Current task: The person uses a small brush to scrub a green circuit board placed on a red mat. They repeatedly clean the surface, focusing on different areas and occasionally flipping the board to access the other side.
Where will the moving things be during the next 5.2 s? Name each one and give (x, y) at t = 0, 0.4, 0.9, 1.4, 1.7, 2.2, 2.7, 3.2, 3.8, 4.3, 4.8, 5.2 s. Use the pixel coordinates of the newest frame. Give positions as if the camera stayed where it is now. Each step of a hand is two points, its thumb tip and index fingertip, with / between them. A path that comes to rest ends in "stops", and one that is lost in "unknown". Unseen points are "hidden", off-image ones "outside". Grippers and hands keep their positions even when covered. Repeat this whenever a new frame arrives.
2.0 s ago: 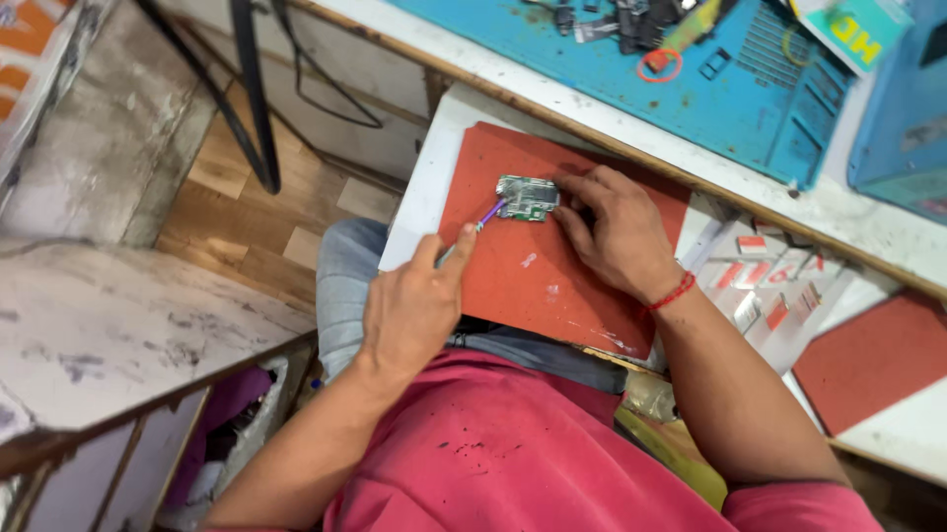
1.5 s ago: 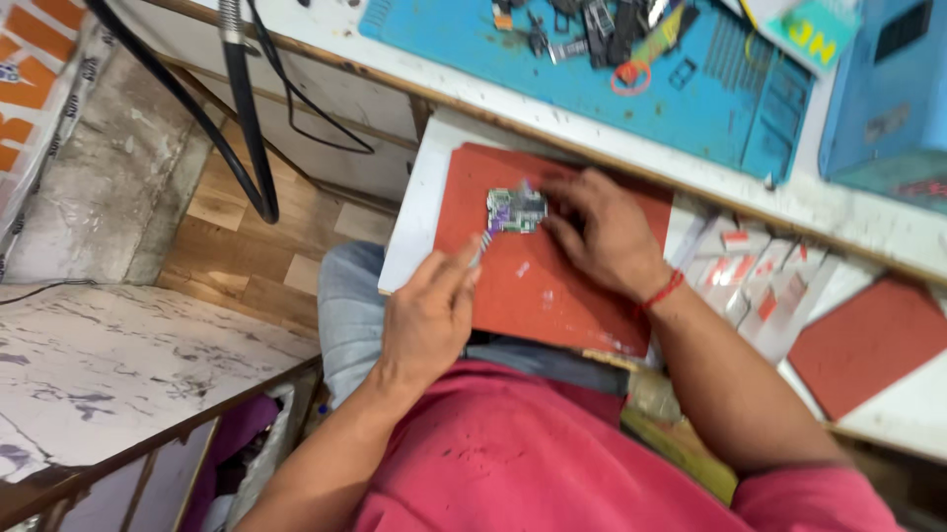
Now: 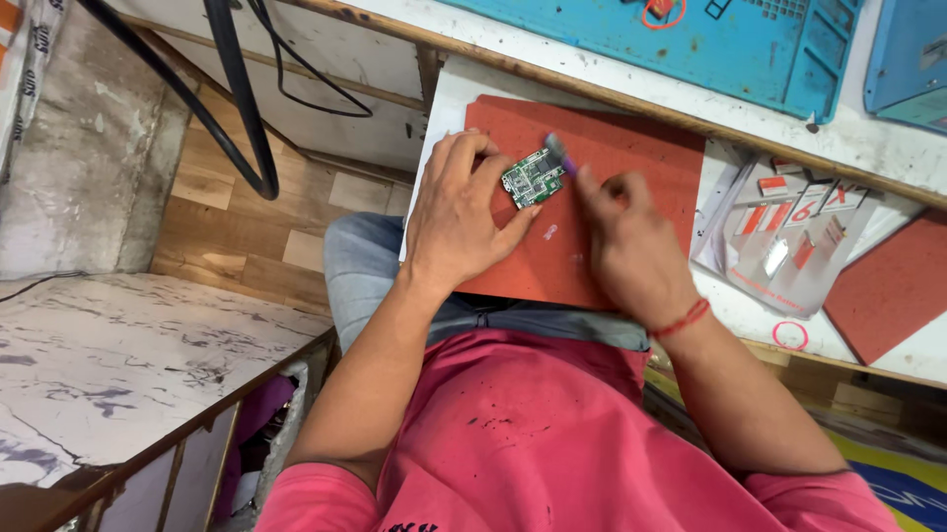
small purple-handled toothbrush: (568, 166) (570, 175) (566, 153) (534, 177) (525, 176) (573, 172) (575, 174) (563, 173) (557, 188) (565, 162) (546, 174) (577, 157)
left hand: (532, 210)/(511, 166) (525, 215)/(507, 174) (527, 207)/(509, 155) (524, 212)/(505, 138) (525, 216)/(505, 139) (526, 210)/(512, 139) (534, 218)/(519, 151) stops
right hand: (599, 221)/(575, 171) (598, 226)/(581, 185) (593, 217)/(565, 178) (579, 211)/(548, 170) (567, 236)/(543, 189) (596, 221)/(570, 176) (602, 240)/(578, 185) (594, 224)/(567, 178) (594, 239)/(561, 190) (595, 214)/(567, 169) (585, 220)/(556, 175) (607, 218)/(575, 178)

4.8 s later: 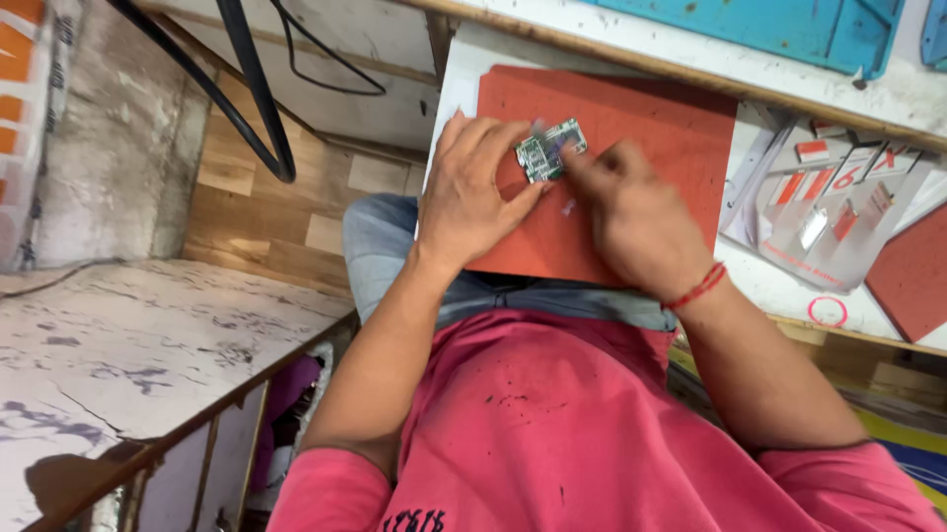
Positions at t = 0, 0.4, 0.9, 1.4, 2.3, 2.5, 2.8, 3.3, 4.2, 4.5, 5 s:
small purple-handled toothbrush: (558, 148) (589, 130) (577, 152) (539, 179) (574, 137) (585, 139) (561, 175) (556, 178) (553, 176) (556, 183) (551, 192)
right hand: (598, 194)/(568, 149) (622, 191)/(588, 151) (620, 194)/(586, 151) (601, 204)/(560, 161) (606, 194)/(578, 149) (613, 201)/(579, 153) (614, 199)/(579, 158) (613, 200)/(576, 153) (606, 206)/(570, 158) (603, 230)/(567, 180) (599, 230)/(565, 185)

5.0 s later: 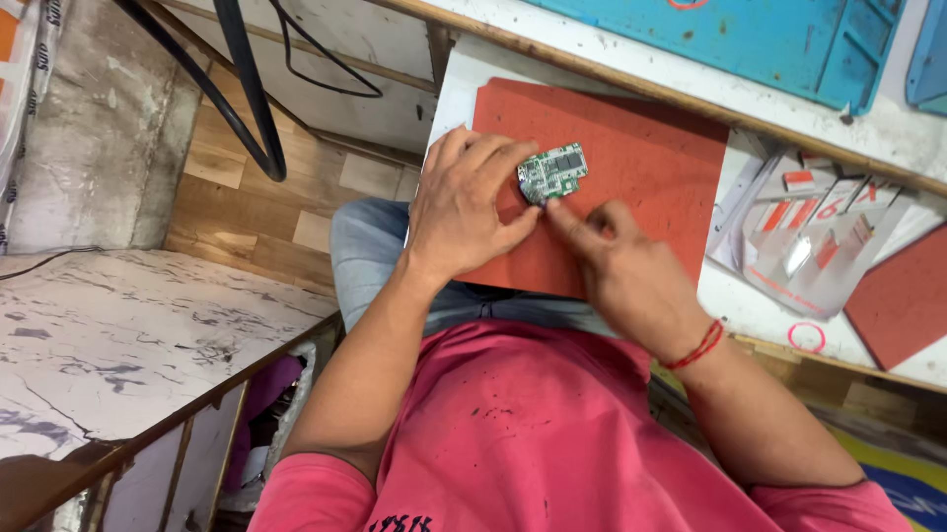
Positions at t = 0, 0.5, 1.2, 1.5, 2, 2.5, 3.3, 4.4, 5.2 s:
small purple-handled toothbrush: (543, 202) (569, 179) (554, 180) (579, 156) (555, 184) (548, 188) (560, 166) (564, 177) (546, 205)
right hand: (590, 243)/(557, 196) (591, 227)/(572, 179) (589, 218)/(562, 176) (608, 215)/(576, 169) (595, 213)/(565, 170) (604, 219)/(569, 173) (596, 221)/(563, 174) (598, 216)/(577, 166) (607, 227)/(571, 189)

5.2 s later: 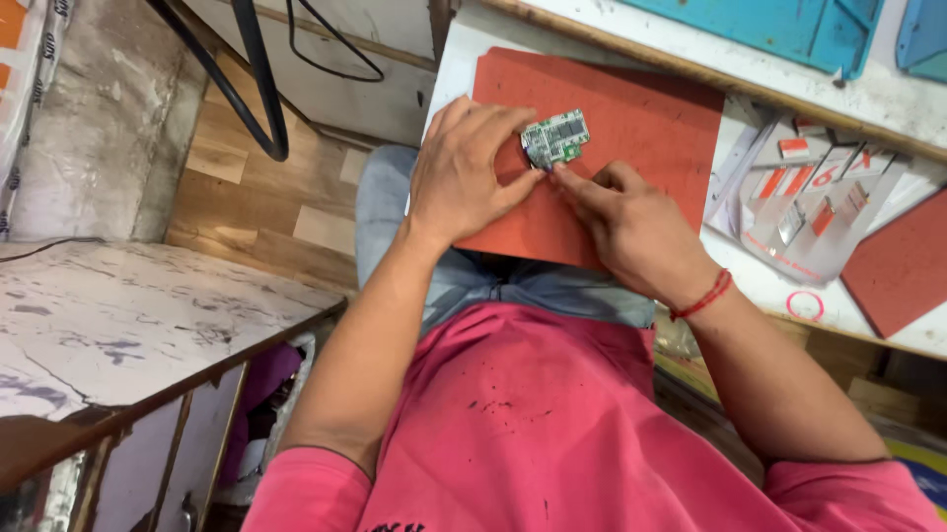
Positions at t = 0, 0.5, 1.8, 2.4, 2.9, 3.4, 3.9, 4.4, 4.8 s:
small purple-handled toothbrush: (549, 168) (556, 144) (569, 143) (578, 115) (585, 102) (592, 107) (580, 133) (553, 123) (559, 144)
green circuit board: (555, 139) (560, 136) (556, 119) (558, 118) (557, 117) (556, 121) (559, 114) (556, 110) (563, 107)
left hand: (539, 164)/(533, 102) (537, 170)/(535, 108) (541, 156)/(524, 102) (547, 159)/(533, 87) (544, 158)/(538, 80) (545, 158)/(541, 77) (545, 157)/(536, 70) (530, 160)/(523, 74) (546, 148)/(545, 83)
right hand: (609, 192)/(574, 152) (593, 173)/(567, 130) (615, 178)/(589, 130) (614, 160)/(580, 120) (621, 168)/(583, 121) (617, 163)/(587, 114) (621, 173)/(589, 122) (596, 196)/(560, 145) (608, 184)/(575, 134)

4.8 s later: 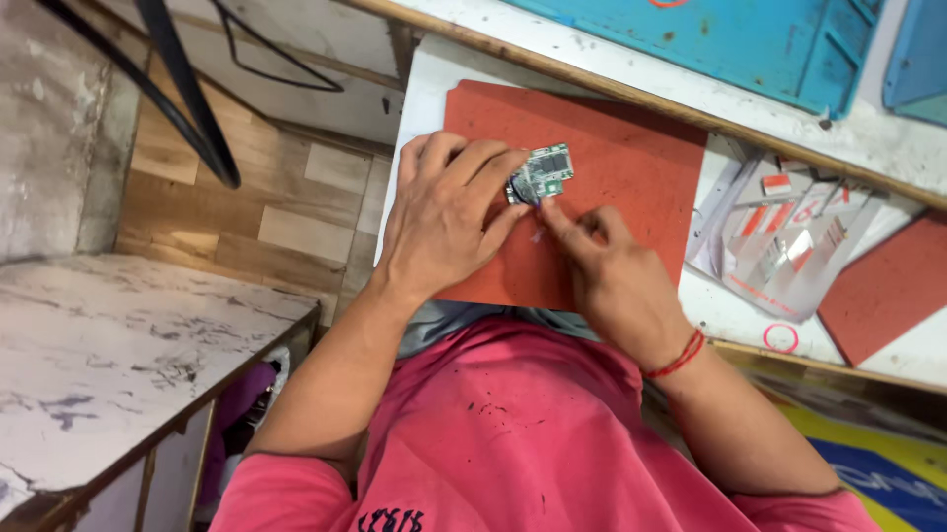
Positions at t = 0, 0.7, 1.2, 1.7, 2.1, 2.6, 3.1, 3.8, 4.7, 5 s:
small purple-handled toothbrush: (536, 202) (563, 142) (561, 154) (560, 146) (514, 183) (541, 183) (531, 185) (522, 182) (542, 160) (538, 170)
green circuit board: (540, 173) (533, 159) (535, 162) (530, 166) (528, 159) (527, 160) (527, 157) (527, 159) stops
left hand: (522, 211)/(522, 150) (522, 200)/(518, 138) (522, 200)/(512, 141) (519, 200)/(508, 137) (511, 194)/(505, 132) (510, 199)/(499, 135) stops
right hand: (584, 244)/(553, 195) (586, 213)/(558, 155) (582, 222)/(558, 168) (576, 213)/(551, 162) (554, 222)/(528, 173) (576, 230)/(550, 175) (568, 225)/(543, 180) (565, 220)/(533, 172) (582, 214)/(547, 169) (572, 229)/(541, 179)

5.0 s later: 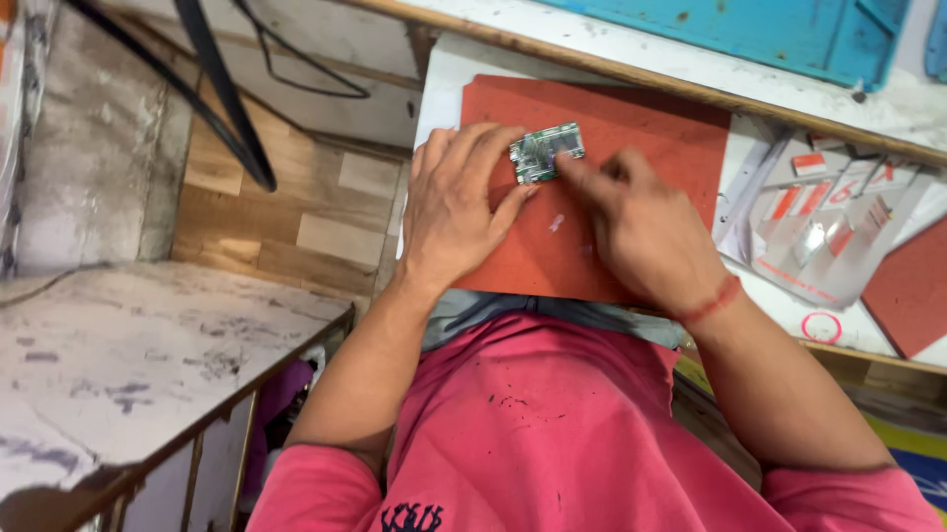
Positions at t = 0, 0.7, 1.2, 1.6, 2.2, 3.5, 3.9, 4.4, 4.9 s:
small purple-handled toothbrush: (553, 158) (572, 152) (574, 132) (537, 172) (542, 181) (585, 134) (535, 175) (547, 172) (559, 168)
right hand: (593, 214)/(558, 167) (609, 215)/(582, 160) (613, 199)/(571, 152) (588, 207)/(540, 163) (608, 208)/(566, 160) (602, 209)/(583, 151) (586, 213)/(554, 161) (589, 211)/(561, 163) (600, 216)/(571, 165)

